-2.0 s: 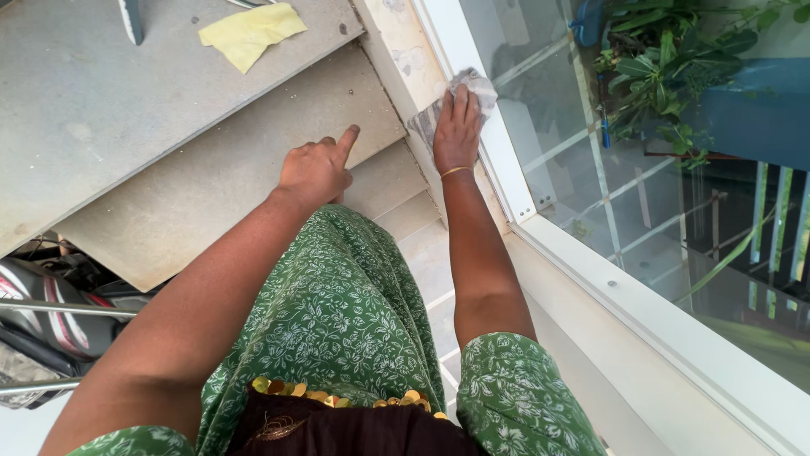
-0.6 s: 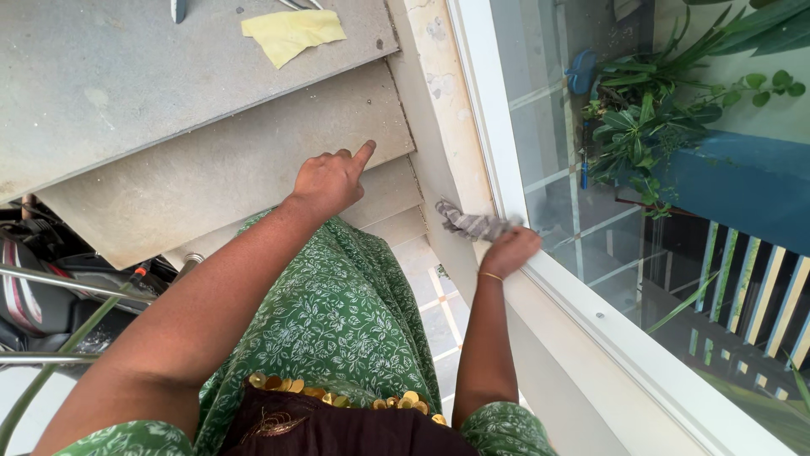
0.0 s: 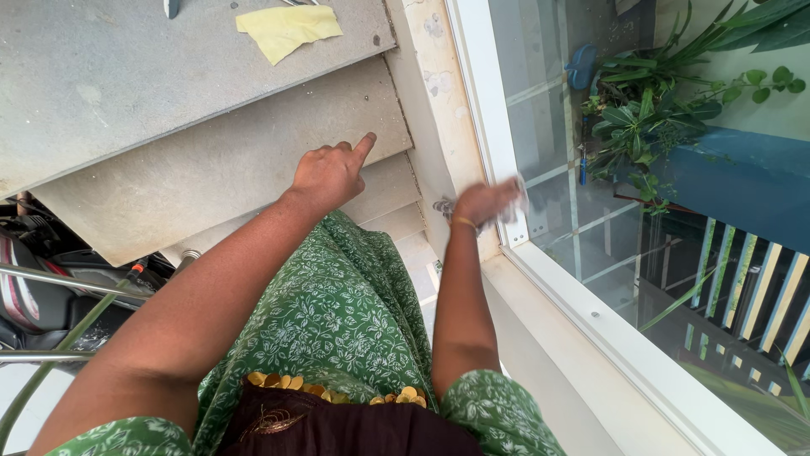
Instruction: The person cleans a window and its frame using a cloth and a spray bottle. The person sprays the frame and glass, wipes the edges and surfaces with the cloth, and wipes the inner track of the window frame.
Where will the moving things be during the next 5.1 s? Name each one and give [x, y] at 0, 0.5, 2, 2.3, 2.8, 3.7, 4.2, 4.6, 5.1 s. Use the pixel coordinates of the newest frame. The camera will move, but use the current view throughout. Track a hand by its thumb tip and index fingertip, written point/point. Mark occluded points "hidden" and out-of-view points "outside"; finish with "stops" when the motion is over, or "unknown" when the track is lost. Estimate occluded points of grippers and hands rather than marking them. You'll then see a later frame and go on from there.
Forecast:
grey striped cloth: [496, 209] [445, 128] [475, 159] [441, 88] [435, 100] [442, 38] [453, 75] [453, 86] [551, 79]
small yellow scraper tool: hidden hidden hidden [324, 93] [326, 70] [333, 76] [332, 83] [330, 89] [338, 90]
left hand: [350, 176]/[369, 135] [348, 171]/[366, 126] [309, 150]/[315, 94] [320, 129]/[323, 72] [325, 101]/[323, 45] [329, 110]/[330, 51] [328, 109]/[331, 55] [329, 117]/[329, 62] [342, 111]/[345, 52]
right hand: [486, 183]/[518, 178] [464, 151]/[487, 121] [475, 164]/[505, 130] [437, 74]/[466, 20] [453, 110]/[465, 74] [459, 54]/[482, 15] [464, 57]/[501, 19] [475, 81]/[494, 35] [548, 107]/[589, 63]

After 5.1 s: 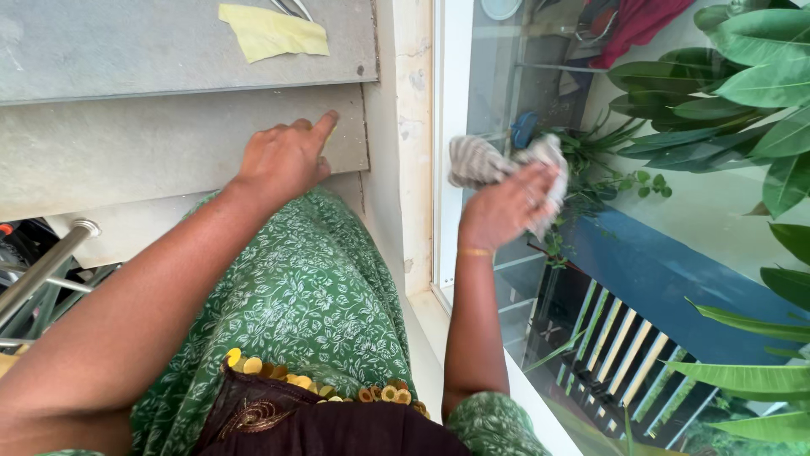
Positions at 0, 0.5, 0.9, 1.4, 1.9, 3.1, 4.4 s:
grey striped cloth: [510, 170] [477, 160] [455, 144] [451, 17] hidden [406, 254] outside
small yellow scraper tool: [319, 146] [327, 149] [329, 145] [331, 140] [346, 126] [325, 204] outside
left hand: [319, 167]/[333, 113] [317, 177]/[331, 126] [322, 175]/[336, 126] [321, 167]/[334, 115] [333, 154]/[347, 102] [311, 260]/[371, 193] outside
right hand: [504, 191]/[542, 167] [477, 178]/[518, 155] [432, 174]/[453, 149] [430, 64]/[447, 28] [450, 29]/[453, 14] [412, 261]/[422, 253] outside

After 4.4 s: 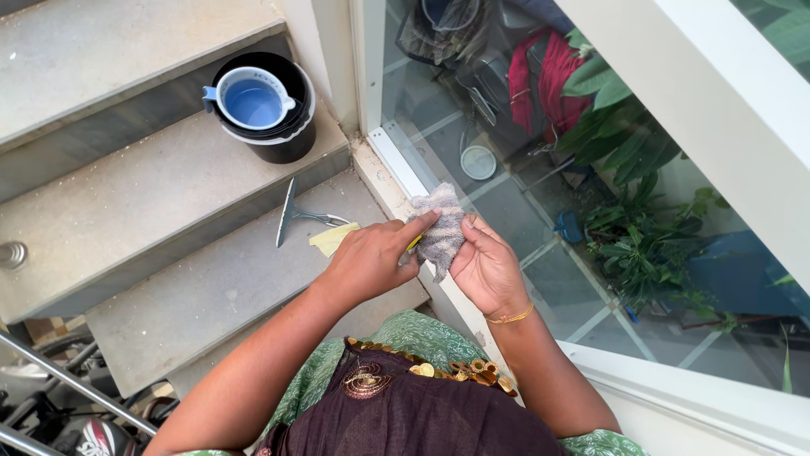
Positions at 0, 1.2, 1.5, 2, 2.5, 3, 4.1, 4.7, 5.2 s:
grey striped cloth: [439, 228] [430, 251] [428, 250] [427, 229] [401, 201] [483, 56] outside [729, 130] outside
small yellow scraper tool: [414, 242] [407, 242] [403, 242] [391, 231] [364, 212] [351, 224] [344, 234] [301, 242] [318, 244]
left hand: [412, 263]/[436, 212] [411, 265]/[414, 231] [407, 265]/[410, 230] [389, 256]/[410, 191] [374, 243]/[398, 176] [356, 253]/[360, 183] [352, 252]/[353, 183] [318, 259]/[307, 195] [331, 262]/[324, 197]
right hand: [468, 221]/[452, 212] [455, 239]/[443, 229] [453, 238]/[441, 229] [464, 210]/[451, 203] [439, 181]/[428, 166] [523, 52]/[560, 16] outside [652, 68]/[695, 9] outside

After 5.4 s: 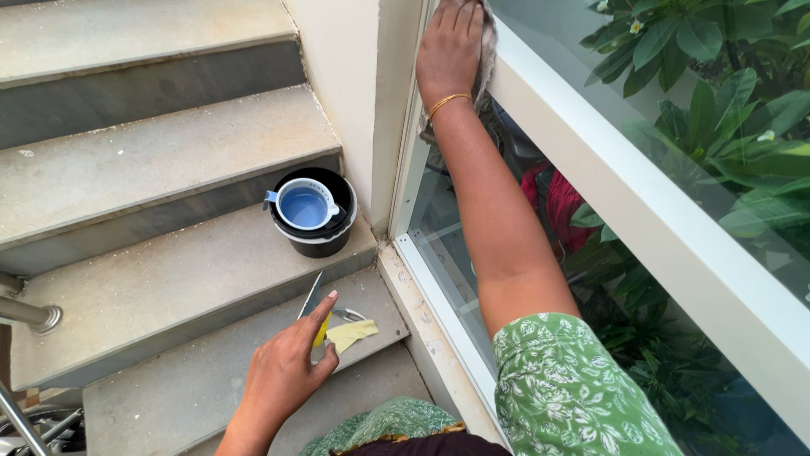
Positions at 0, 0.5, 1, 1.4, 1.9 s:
grey striped cloth: [478, 61] [560, 134] [808, 377] [695, 264] [513, 90]
small yellow scraper tool: [321, 329] [349, 318] [389, 313] [355, 308] [312, 326]
left hand: [332, 349]/[335, 288] [355, 336]/[365, 280] [388, 332]/[414, 276] [358, 326]/[374, 270] [320, 345]/[324, 287]
right hand: [435, 30]/outside [532, 127]/[567, 93] [789, 383]/outside [649, 225]/[685, 207] [474, 52]/[498, 23]

